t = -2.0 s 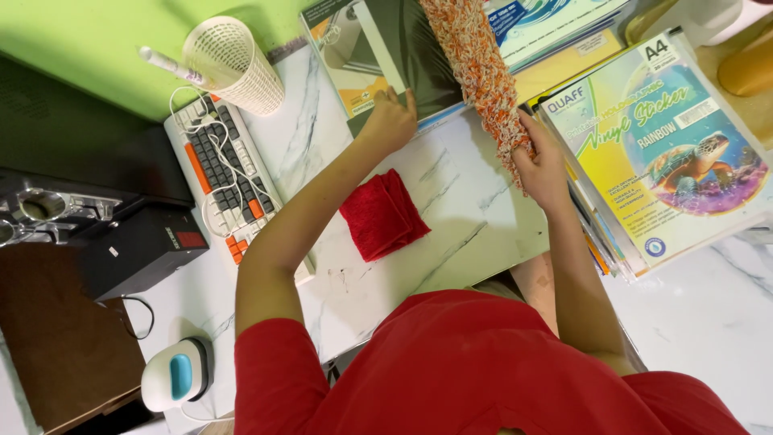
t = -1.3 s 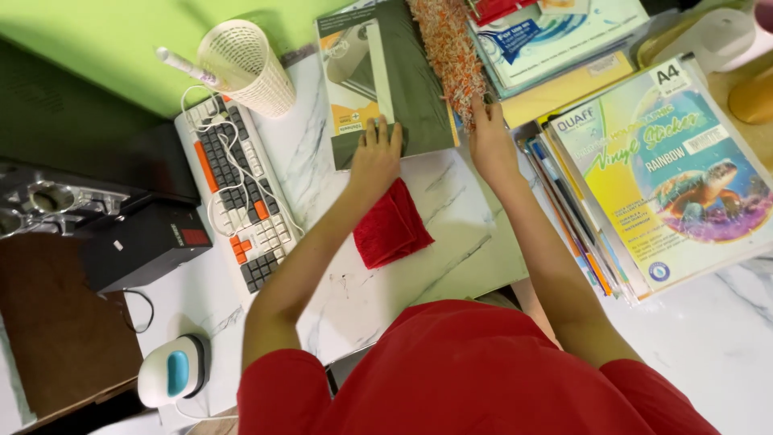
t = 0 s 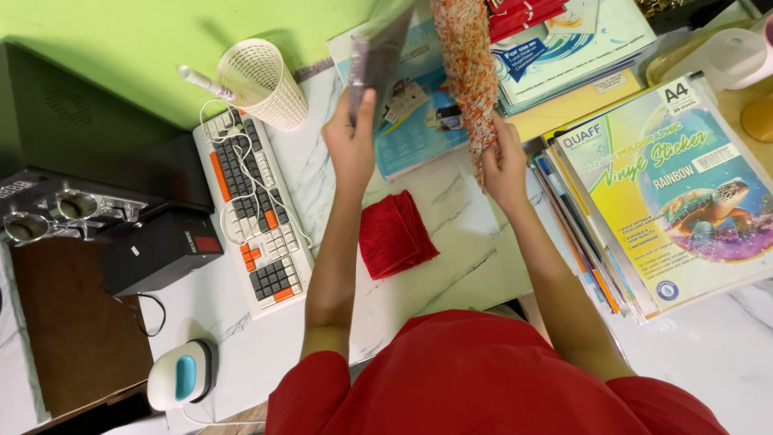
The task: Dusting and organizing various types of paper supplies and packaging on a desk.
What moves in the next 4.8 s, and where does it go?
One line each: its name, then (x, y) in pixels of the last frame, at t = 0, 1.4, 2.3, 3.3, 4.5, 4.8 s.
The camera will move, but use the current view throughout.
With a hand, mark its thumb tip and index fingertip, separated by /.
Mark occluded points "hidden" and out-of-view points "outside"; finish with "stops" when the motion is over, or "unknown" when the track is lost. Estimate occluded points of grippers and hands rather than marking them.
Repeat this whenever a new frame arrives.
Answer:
orange and white fluffy duster: (467, 60) (421, 69) (445, 50) (478, 60) stops
dark plastic-wrapped sheet pack: (379, 54) (395, 121) (404, 111) (394, 95) (502, 129) (520, 161)
left hand: (371, 94)/(367, 87) (400, 170)/(397, 158) (359, 189)/(358, 181) (349, 121)/(361, 108) (522, 80)/(488, 60) (580, 155)/(553, 123)
right hand: (492, 148)/(492, 112) (461, 138)/(466, 108) (483, 111)/(476, 82) (397, 139)/(385, 115) (529, 221)/(536, 193) (567, 192)/(594, 155)

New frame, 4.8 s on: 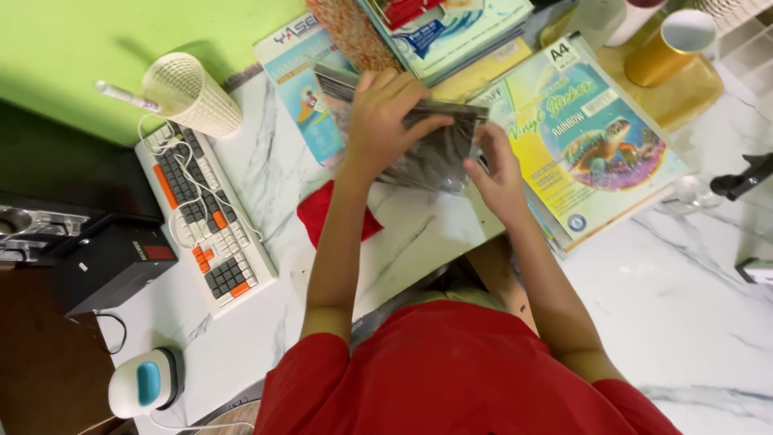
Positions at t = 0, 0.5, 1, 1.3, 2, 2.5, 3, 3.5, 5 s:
dark plastic-wrapped sheet pack: (413, 139) (408, 136) (385, 139) (386, 139) (393, 136) (400, 138) (405, 135) (488, 159) (560, 129)
left hand: (452, 122)/(423, 98) (349, 75)/(311, 54) (292, 69)/(303, 76) (301, 62)/(308, 70) (308, 62)/(315, 62) (319, 89)/(320, 66) (320, 88)/(320, 70) (389, 109)/(388, 108) (478, 93)/(477, 95)
right hand: (467, 162)/(483, 125) (468, 111)/(465, 115) (459, 100)/(452, 97) (452, 119)/(482, 88) (445, 120)/(460, 108) (463, 124)/(464, 106) (476, 110)/(473, 103) (582, 99)/(575, 94) (573, 26)/(584, 22)

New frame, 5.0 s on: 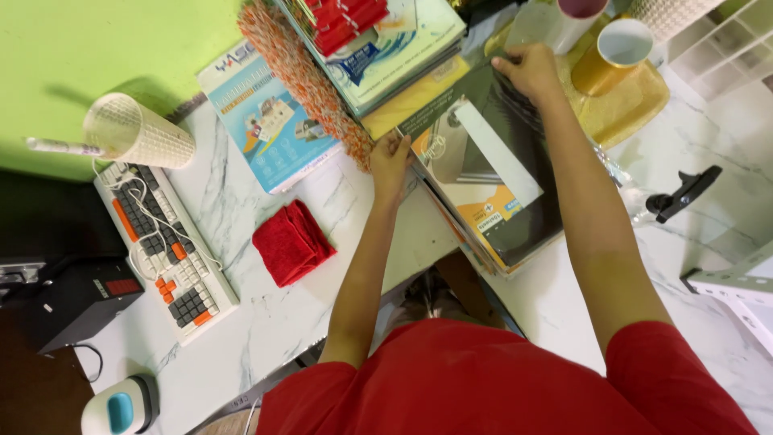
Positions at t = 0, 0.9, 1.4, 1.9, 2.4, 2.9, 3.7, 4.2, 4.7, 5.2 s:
orange and white fluffy duster: (302, 82) (302, 82) (302, 82) (302, 82) (302, 82) (321, 102) (293, 126) (340, 108) (356, 123) (365, 114)
dark plastic-wrapped sheet pack: (495, 163) (510, 164) (510, 166) (516, 171) (514, 163) stops
left hand: (407, 136)/(407, 138) (415, 139)/(407, 145) (410, 142)/(395, 148) (424, 150)/(416, 153) (427, 159)/(422, 157) (302, 189)/(304, 185) (273, 181)/(242, 165) (323, 182)/(277, 142) (326, 181)/(290, 135) (316, 180)/(289, 136)
right hand: (494, 61)/(506, 55) (495, 70)/(504, 55) (435, 155)/(444, 122) (438, 198)/(444, 156) (439, 196)/(446, 159) (335, 186)/(331, 146) (321, 195)/(311, 176) (360, 187)/(356, 156) (372, 196)/(366, 166) (380, 192)/(375, 160)

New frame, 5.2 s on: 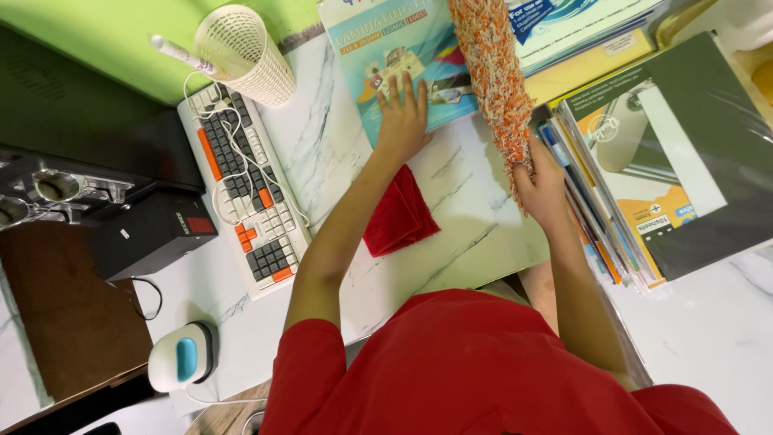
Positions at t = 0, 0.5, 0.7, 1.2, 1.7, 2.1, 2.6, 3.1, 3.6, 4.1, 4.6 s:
orange and white fluffy duster: (495, 73) (503, 54) (515, 38) (504, 14) outside (452, 21) (403, 66) (420, 75) (454, 57) (430, 28) (430, 28)
blue Yasen laminating film box: (405, 60) (395, 59) (394, 57) (377, 39) (391, 10) (369, 43) (388, 90) (387, 102) (382, 109) (383, 119) (382, 118)
left hand: (428, 135)/(420, 79) (409, 134)/(396, 77) (415, 133)/(396, 80) (396, 125)/(372, 84) (414, 116)/(379, 82) (437, 128)/(411, 112) (413, 163)/(401, 153) (404, 161)/(397, 148) (390, 171)/(388, 158) (391, 188)/(390, 172) (308, 200)/(340, 175)
right hand: (521, 165)/(527, 128) (485, 137)/(497, 114) (444, 117)/(459, 92) (400, 95)/(420, 71) (401, 101)/(419, 74) (441, 106)/(457, 75) (465, 142)/(463, 133) (482, 132)/(481, 123) (464, 116)/(484, 110) (440, 158)/(445, 142) (449, 143)/(438, 145)

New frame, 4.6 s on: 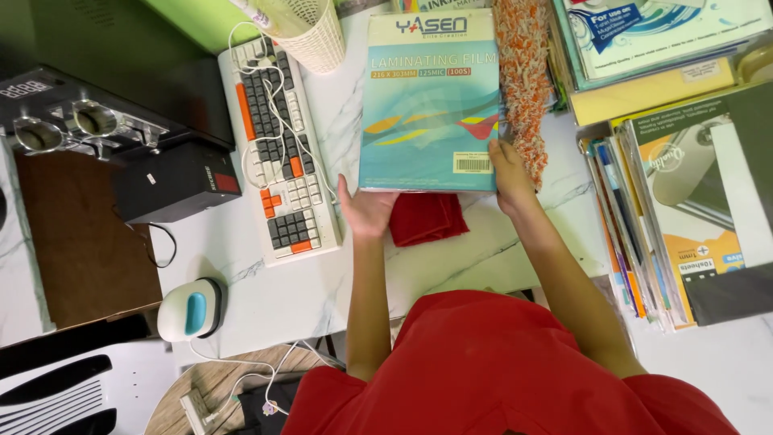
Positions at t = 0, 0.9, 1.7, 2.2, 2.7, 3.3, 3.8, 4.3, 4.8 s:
orange and white fluffy duster: (523, 75) (523, 75) (523, 75) (523, 75) (523, 75) (523, 75) (545, 57) (536, 38) outside
blue Yasen laminating film box: (431, 103) (448, 119) (706, 146) (699, 157) (702, 144) (733, 163) (751, 171) stops
Quaff inkjet paper pack: (435, 5) (435, 5) (435, 5) (435, 5) (435, 5) (435, 5) (435, 5) (435, 5) (476, 33)
left hand: (339, 175)/(376, 154) (402, 200)/(401, 181) (657, 231)/(642, 199) (707, 261)/(670, 223) (705, 237)/(646, 243) (684, 250)/(651, 247) (550, 190)/(540, 190) (474, 129)/(467, 106) (443, 92)/(428, 79)
right hand: (494, 141)/(480, 141) (515, 174)/(521, 155) outside outside outside outside (557, 171)/(574, 131) (555, 138)/(556, 120) (526, 95)/(526, 82)

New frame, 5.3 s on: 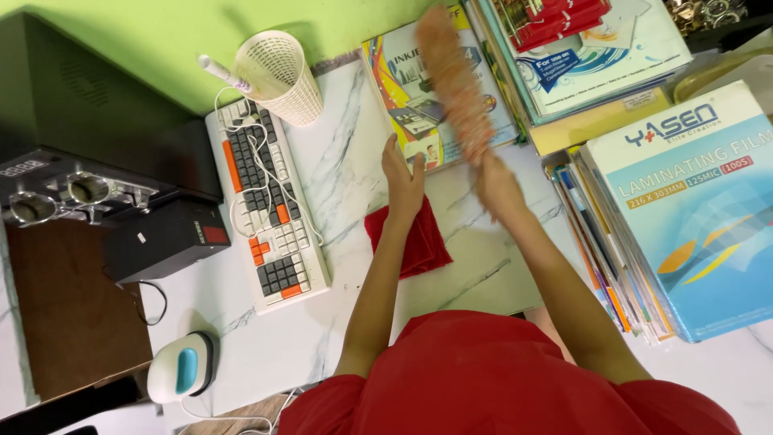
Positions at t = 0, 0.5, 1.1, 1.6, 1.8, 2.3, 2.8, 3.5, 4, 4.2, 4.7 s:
orange and white fluffy duster: (455, 87) (502, 97) (509, 82) (511, 83) (442, 102) (478, 90) (473, 87) (441, 24) stops
Quaff inkjet paper pack: (432, 91) (440, 93) (440, 96) (381, 84) (400, 117) (400, 132) (402, 134) (397, 96) (451, 119) (461, 117) (525, 146)
left hand: (421, 155)/(393, 135) (476, 169)/(463, 113) (452, 172)/(447, 137) (343, 130)/(352, 112) (355, 153)/(367, 138) (372, 169)/(373, 161) (371, 174)/(376, 166) (408, 154)/(393, 126) (460, 187)/(466, 152) (461, 193)/(440, 154) (443, 160)/(454, 150)
right hand: (485, 170)/(486, 153) (522, 184)/(523, 169) (528, 185)/(531, 163) (524, 187)/(525, 166) (489, 200)/(488, 170) (502, 172)/(506, 172) (503, 164)/(509, 153) (409, 185)/(411, 132) (477, 150)/(469, 145) (482, 154)/(476, 149) (563, 194)/(557, 178)

